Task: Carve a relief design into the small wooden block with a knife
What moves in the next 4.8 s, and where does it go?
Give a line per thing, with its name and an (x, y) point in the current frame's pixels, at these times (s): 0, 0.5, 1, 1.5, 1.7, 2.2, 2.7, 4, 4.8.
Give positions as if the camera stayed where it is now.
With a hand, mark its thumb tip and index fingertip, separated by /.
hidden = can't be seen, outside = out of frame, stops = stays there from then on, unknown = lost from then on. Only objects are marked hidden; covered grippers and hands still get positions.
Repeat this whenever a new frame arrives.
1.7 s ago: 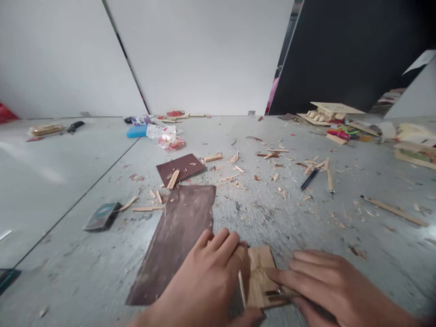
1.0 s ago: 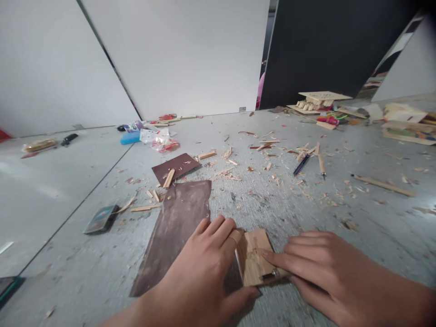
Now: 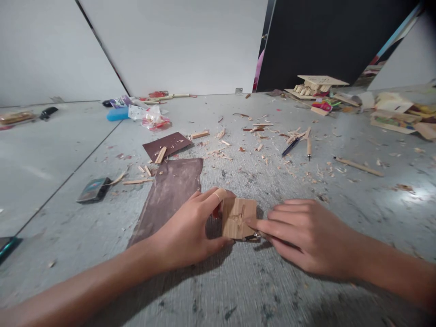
small carved wooden block: (239, 219) (242, 241) (242, 265) (248, 257) (249, 256) (249, 256) (248, 256) (249, 256) (246, 259)
wooden-handled carving knife: (272, 234) (276, 212) (277, 245) (284, 249) (284, 250) (283, 252) (284, 257) (282, 252) (277, 242)
left hand: (227, 235)/(234, 213) (226, 257)/(246, 220) (219, 278)/(259, 233) (240, 293)/(260, 227) (240, 290)/(261, 234) (243, 284)/(238, 265) (242, 285)/(235, 266) (242, 281)/(234, 274) (239, 278)/(240, 258)
right hand: (270, 232)/(254, 230) (283, 215)/(265, 212) (282, 247)/(269, 243) (286, 248)/(277, 246) (287, 250)/(278, 248) (283, 254)/(281, 256) (280, 259)/(292, 268) (273, 250)/(286, 256) (261, 246)/(269, 247)

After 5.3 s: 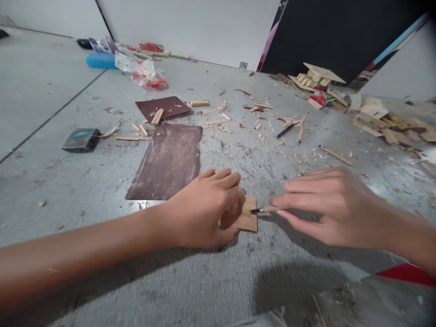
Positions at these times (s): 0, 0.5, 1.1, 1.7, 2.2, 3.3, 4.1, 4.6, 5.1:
small carved wooden block: (239, 213) (240, 215) (241, 216) (242, 216) (248, 182) (252, 202) (235, 216) (229, 218) (229, 218)
wooden-handled carving knife: (280, 207) (281, 215) (278, 211) (280, 213) (354, 139) (291, 187) (294, 182) (270, 209) (270, 208)
left hand: (233, 225)/(233, 216) (232, 227)/(241, 207) (244, 229)/(238, 212) (244, 232)/(237, 213) (246, 201)/(255, 164) (260, 236)/(261, 175) (234, 243)/(250, 203) (224, 238)/(239, 211) (222, 236)/(237, 212)
right hand: (280, 206)/(275, 211) (279, 212)/(274, 215) (281, 211)/(280, 221) (281, 208)/(290, 220) (304, 190)/(294, 185) (280, 189)/(285, 204) (284, 190)/(278, 191) (269, 207)/(260, 210) (268, 207)/(263, 215)

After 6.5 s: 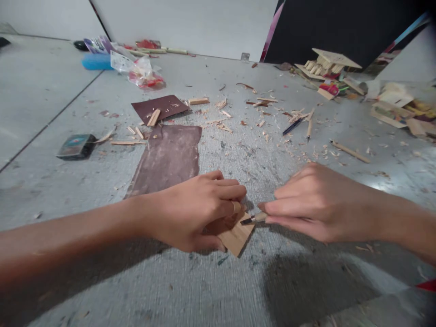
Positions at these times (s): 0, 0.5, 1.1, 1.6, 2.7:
small carved wooden block: (232, 228) (232, 227) (233, 228) (231, 228) (219, 233)
wooden-handled carving knife: (272, 215) (272, 218) (271, 217) (268, 218) (302, 201)
left hand: (223, 240)/(220, 230) (220, 238)/(224, 229) (218, 236)/(225, 229) (215, 238)/(224, 228) (133, 213)/(114, 208)
right hand: (270, 215)/(282, 222) (267, 216)/(278, 225) (269, 219)/(267, 220) (267, 221)/(263, 220) (304, 201)/(290, 197)

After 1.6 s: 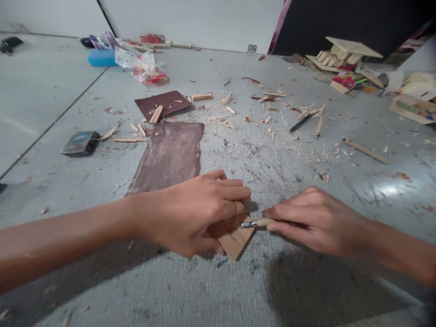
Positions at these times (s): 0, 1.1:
small carved wooden block: (230, 233) (216, 239)
wooden-handled carving knife: (272, 221) (309, 204)
left hand: (215, 239)/(224, 230) (125, 216)/(107, 210)
right hand: (270, 224)/(266, 223) (311, 203)/(297, 199)

